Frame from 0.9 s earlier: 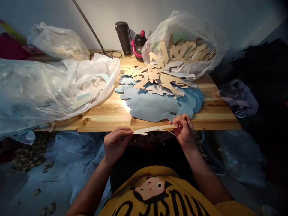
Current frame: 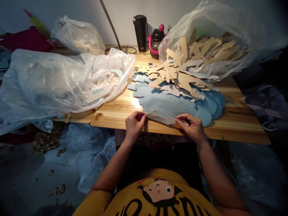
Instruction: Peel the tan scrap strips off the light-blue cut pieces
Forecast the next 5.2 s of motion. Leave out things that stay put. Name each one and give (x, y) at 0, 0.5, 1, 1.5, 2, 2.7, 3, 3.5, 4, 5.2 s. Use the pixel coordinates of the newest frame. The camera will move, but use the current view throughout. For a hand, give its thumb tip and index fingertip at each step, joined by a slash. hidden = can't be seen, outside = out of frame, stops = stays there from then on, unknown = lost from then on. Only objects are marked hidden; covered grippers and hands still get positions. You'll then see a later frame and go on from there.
pale notched cut piece: (161, 119) (161, 118) (161, 118) (169, 118) (168, 116) (165, 114) (171, 118) (170, 118) (169, 118) (169, 116)
tan scrap strip: hidden hidden hidden hidden (195, 122) (194, 174) (174, 158) hidden hidden hidden
left hand: (146, 115)/(145, 116) (146, 115)/(146, 115) (148, 115)/(148, 114) (170, 122)/(172, 119) (165, 116)/(169, 116) (166, 117)/(168, 116) (168, 122)/(170, 116) (170, 123)/(168, 116) (170, 123)/(168, 115) (174, 121)/(177, 120)
right hand: (176, 120)/(177, 119) (176, 120)/(177, 119) (176, 120)/(176, 118) (179, 124)/(176, 119) (208, 106)/(206, 109) (181, 147)/(180, 145) (190, 123)/(195, 126) (189, 123)/(191, 123) (188, 122)/(188, 120) (188, 120)/(188, 119)

